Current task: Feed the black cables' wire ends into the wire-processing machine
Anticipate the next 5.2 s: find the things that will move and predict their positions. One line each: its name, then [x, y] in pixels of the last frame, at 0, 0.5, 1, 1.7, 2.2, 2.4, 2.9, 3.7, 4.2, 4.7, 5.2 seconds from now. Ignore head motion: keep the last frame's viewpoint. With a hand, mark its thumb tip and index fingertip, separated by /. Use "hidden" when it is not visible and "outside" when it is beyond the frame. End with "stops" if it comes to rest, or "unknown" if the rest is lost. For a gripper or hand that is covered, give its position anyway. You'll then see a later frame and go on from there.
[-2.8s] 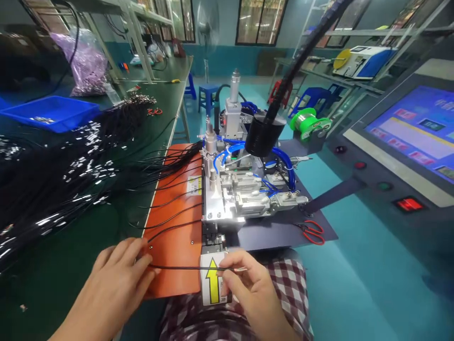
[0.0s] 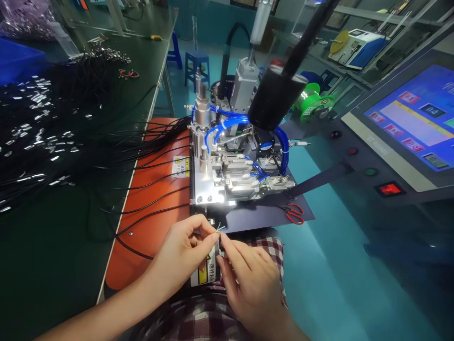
black cable with colored wire ends: [138, 253] [140, 251] [142, 250] [145, 247] [145, 246] [146, 246] [146, 246] [148, 244] [146, 245] [144, 249] [143, 249]
left hand: [223, 236]/[216, 243] [223, 238]/[220, 244] [223, 239]/[221, 244] [224, 245]/[230, 254] [224, 243]/[230, 256] [225, 245]/[230, 256] [224, 247]/[229, 259] [224, 246]/[229, 259] [223, 235]/[225, 236] [220, 229]/[217, 236] [223, 232]/[220, 238]
right hand: [226, 257]/[219, 235] [224, 242]/[225, 244] [220, 242]/[223, 248] [231, 244]/[226, 246] [236, 249]/[232, 245] [234, 246]/[230, 247] [232, 255]/[229, 248] [237, 249]/[233, 255] [224, 240]/[225, 248] [219, 245]/[221, 255] [227, 238]/[228, 244]

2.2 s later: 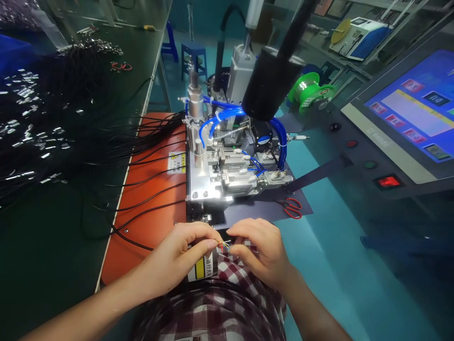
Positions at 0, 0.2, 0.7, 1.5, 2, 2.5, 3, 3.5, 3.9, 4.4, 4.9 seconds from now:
left hand: [219, 239]/[226, 251] [220, 240]/[226, 251] [220, 242]/[225, 255] [219, 241]/[224, 255] [218, 230]/[221, 232] [216, 224]/[213, 232] [218, 228]/[216, 233] [220, 233]/[218, 237] [221, 240]/[221, 245] [219, 232]/[217, 239] [222, 234]/[217, 239]
right hand: [232, 245]/[228, 240] [230, 242]/[225, 243] [227, 251]/[225, 243] [232, 244]/[229, 250] [220, 235]/[221, 244] [215, 240]/[217, 251] [223, 233]/[224, 239] [226, 232]/[225, 237] [227, 233]/[227, 242] [227, 235]/[226, 239] [222, 234]/[223, 237]

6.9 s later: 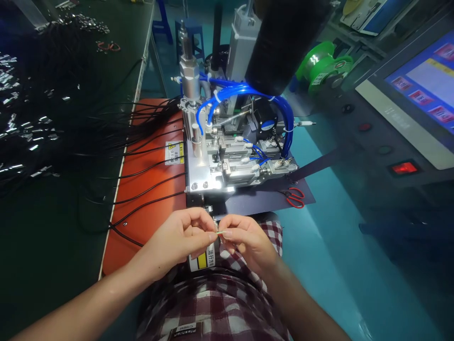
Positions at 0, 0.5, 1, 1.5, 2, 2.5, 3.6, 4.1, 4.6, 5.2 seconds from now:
left hand: [221, 232]/[214, 235] [221, 242]/[215, 248] [218, 230]/[214, 235] [219, 226]/[214, 234] [217, 228]/[211, 233] [218, 229]/[212, 235] [219, 231]/[217, 237] [195, 216]/[208, 213] [193, 218]/[209, 209] [194, 219]/[209, 209]
right hand: [222, 232]/[221, 236] [227, 232]/[221, 242] [227, 225]/[225, 229] [215, 234]/[217, 242] [218, 230]/[221, 235] [220, 229]/[223, 235] [219, 228]/[223, 238] [216, 206]/[218, 214] stops

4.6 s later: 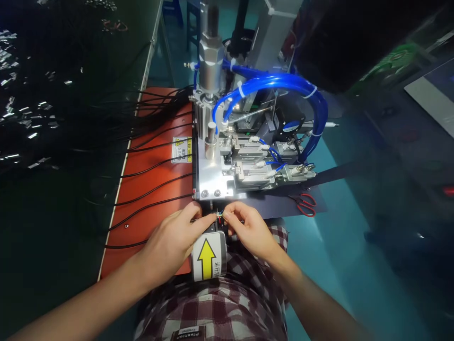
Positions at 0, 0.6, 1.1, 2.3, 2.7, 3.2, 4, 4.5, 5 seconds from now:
left hand: [200, 225]/[218, 216] [201, 226]/[217, 215] [204, 226]/[216, 216] [204, 224]/[214, 218] [203, 225]/[214, 218] [201, 224]/[211, 222] [195, 228]/[209, 218] [192, 235]/[211, 218] [193, 234]/[211, 217]
right hand: [225, 213]/[226, 221] [225, 212]/[226, 220] [225, 213]/[227, 222] [227, 211]/[224, 219] [225, 211]/[225, 218] [222, 220]/[220, 227] [225, 213]/[222, 212] stops

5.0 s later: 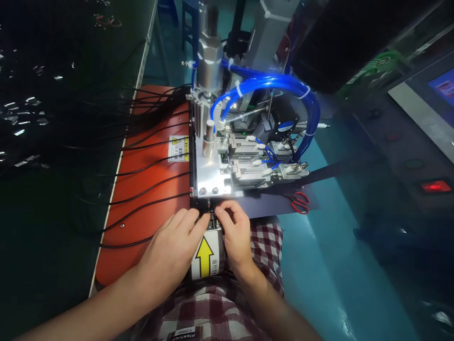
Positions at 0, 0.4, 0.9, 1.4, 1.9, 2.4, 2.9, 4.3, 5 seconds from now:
left hand: [190, 232]/[208, 216] [193, 232]/[208, 217] [195, 232]/[208, 216] [194, 231]/[209, 215] [195, 233]/[208, 217] [193, 231]/[209, 215] [194, 232]/[209, 216] [191, 226]/[206, 217] [179, 229]/[195, 218]
right hand: [218, 208]/[218, 211] [218, 210]/[224, 206] [225, 211]/[219, 210] [225, 209]/[225, 209] [224, 207]/[228, 209] [226, 205]/[226, 208] [221, 205]/[220, 216] stops

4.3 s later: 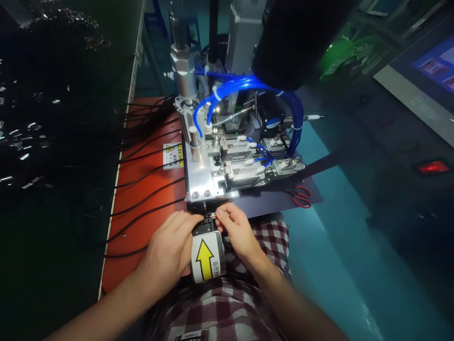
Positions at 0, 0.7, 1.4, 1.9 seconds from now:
black cable with colored wire ends: [129, 253] [125, 252] [126, 257] [115, 239]
left hand: [189, 230]/[203, 220] [177, 235]/[193, 222] [188, 235]/[204, 220] [156, 263]/[161, 232]

